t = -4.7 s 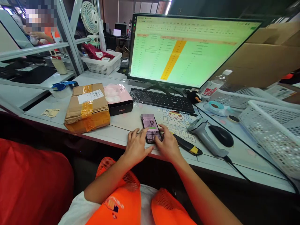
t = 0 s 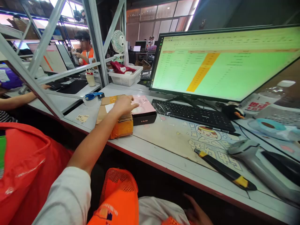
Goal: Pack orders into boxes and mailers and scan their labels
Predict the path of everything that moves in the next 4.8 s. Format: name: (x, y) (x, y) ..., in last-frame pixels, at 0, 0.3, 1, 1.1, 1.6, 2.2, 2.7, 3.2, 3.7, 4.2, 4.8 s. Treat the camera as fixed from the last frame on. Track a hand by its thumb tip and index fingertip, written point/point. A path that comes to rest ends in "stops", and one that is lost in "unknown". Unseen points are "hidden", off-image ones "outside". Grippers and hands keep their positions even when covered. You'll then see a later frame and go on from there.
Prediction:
pink and black product box: (142, 109) (142, 109) (142, 109) (142, 109) (144, 110) (143, 114) (142, 120) (143, 126) stops
translucent silicone pad: (137, 109) (139, 111) (112, 110) (116, 114) (129, 108) (129, 127) (158, 145) (166, 168) (158, 147) stops
translucent silicone pad: hidden hidden (136, 99) (132, 100) (131, 106) (131, 126) (159, 143) (167, 164) hidden hidden hidden
left hand: (138, 107)/(134, 104) (139, 113)/(135, 106) (113, 110)/(109, 109) (118, 109)/(115, 109) (132, 103)/(128, 103) (127, 122)/(123, 122) (163, 153)/(158, 149) (171, 176)/(165, 172) (158, 142)/(153, 131) (153, 161)/(143, 143) (150, 158)/(139, 143)

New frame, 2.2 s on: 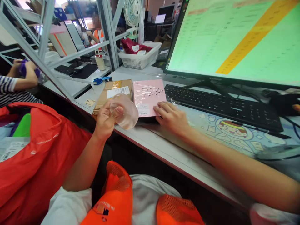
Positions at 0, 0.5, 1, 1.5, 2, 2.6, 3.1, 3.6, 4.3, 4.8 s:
pink and black product box: (149, 100) (147, 107) (148, 113) (149, 113) (150, 114) (149, 115) (152, 119) (153, 115) (153, 117) (157, 117)
translucent silicone pad: (124, 112) (159, 134) (163, 157) (155, 135) (155, 135) (155, 135) hidden hidden hidden hidden
translucent silicone pad: (126, 111) (161, 132) (164, 154) hidden hidden hidden hidden hidden hidden hidden
left hand: (120, 105)/(119, 107) (162, 143)/(159, 138) (165, 166)/(161, 161) (158, 130)/(156, 119) (150, 148)/(142, 130) (149, 145)/(137, 129) (148, 139)/(130, 119) (148, 133)/(134, 118) (144, 132)/(135, 119) (152, 141)/(146, 127)
right hand: (158, 113)/(153, 109) (152, 116)/(153, 111) (147, 115)/(152, 107) (155, 110)/(155, 106) (155, 94)/(154, 89) (143, 96)/(145, 92) (151, 104)/(151, 101) (154, 101)/(153, 94) (176, 127)/(188, 131) (150, 131)/(150, 128)

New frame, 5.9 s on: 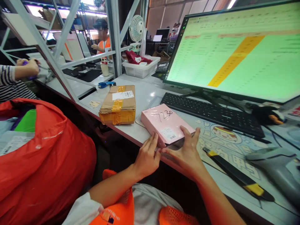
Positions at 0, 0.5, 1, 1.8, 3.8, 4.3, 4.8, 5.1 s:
brown cardboard box with yellow tape: (119, 104) (119, 103) (119, 104) (144, 123) (152, 130) (150, 140) (149, 133) (149, 129)
pink and black product box: (167, 126) (168, 125) (183, 119) (293, 105) (196, 102) (213, 122) (173, 120) (155, 117)
left hand: (159, 150)/(159, 133) (125, 122)/(125, 111) (110, 122)/(115, 107) (122, 107)/(120, 105) (133, 123)/(125, 124) (131, 143)/(137, 110) unknown
right hand: (159, 148)/(180, 126) (169, 138)/(183, 125) (201, 131)/(197, 126) outside/(296, 96) (224, 103)/(205, 100) (262, 143)/(221, 100) (204, 121)/(186, 104) (177, 122)/(173, 100)

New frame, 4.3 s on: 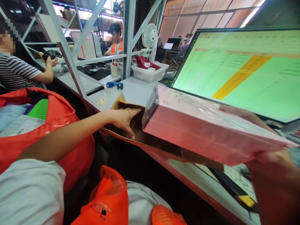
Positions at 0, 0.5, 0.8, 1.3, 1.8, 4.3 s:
brown cardboard box with yellow tape: (150, 141) (150, 135) (150, 132) (150, 128) (150, 127) (150, 123)
pink and black product box: (211, 128) (175, 124) (158, 119) (151, 119) (151, 115) (149, 114)
right hand: (250, 149)/(220, 110) (203, 127)/(188, 110) (178, 125)/(177, 105) (180, 117)/(175, 113) (184, 126)/(178, 116) (163, 107)/(167, 96)

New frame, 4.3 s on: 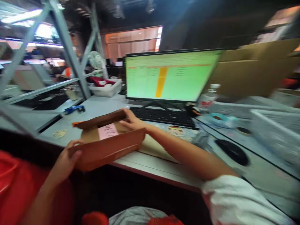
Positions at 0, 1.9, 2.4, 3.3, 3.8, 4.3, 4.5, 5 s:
brown cardboard box with yellow tape: (110, 141) (87, 116) (108, 134) (104, 127) stops
blue tape dispenser: (74, 111) hidden (152, 113) (111, 131) (116, 122) (102, 109) (90, 94) (79, 84)
left hand: (83, 147)/(85, 141) (72, 113)/(78, 113) (110, 124)/(113, 123) (101, 119)/(106, 120) (87, 103)/(90, 109) (71, 86)/(82, 101) (60, 73)/(75, 89) (44, 65)/(63, 80)

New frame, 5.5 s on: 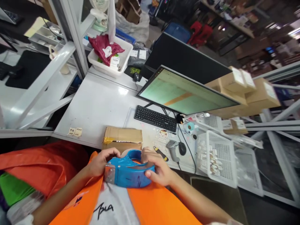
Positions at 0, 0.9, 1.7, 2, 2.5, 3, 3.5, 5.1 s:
brown cardboard box with yellow tape: (123, 139) (123, 139) (123, 139) (123, 139) (123, 139) (123, 139) (123, 139) (127, 144)
blue tape dispenser: (129, 171) (127, 161) (126, 149) (127, 144) (125, 143) (124, 144) (124, 144) (160, 150)
left hand: (121, 167)/(118, 160) (118, 155)/(119, 150) (102, 140)/(102, 141) (94, 136)/(94, 136) (97, 135)/(95, 136) (101, 138)/(103, 137) (104, 138)/(105, 137) (135, 138)/(136, 133)
right hand: (146, 176)/(144, 168) (129, 163)/(135, 160) (126, 149)/(135, 150) (126, 143)/(135, 145) (124, 142)/(133, 144) (122, 142)/(132, 144) (123, 142)/(132, 144) (160, 150)/(166, 149)

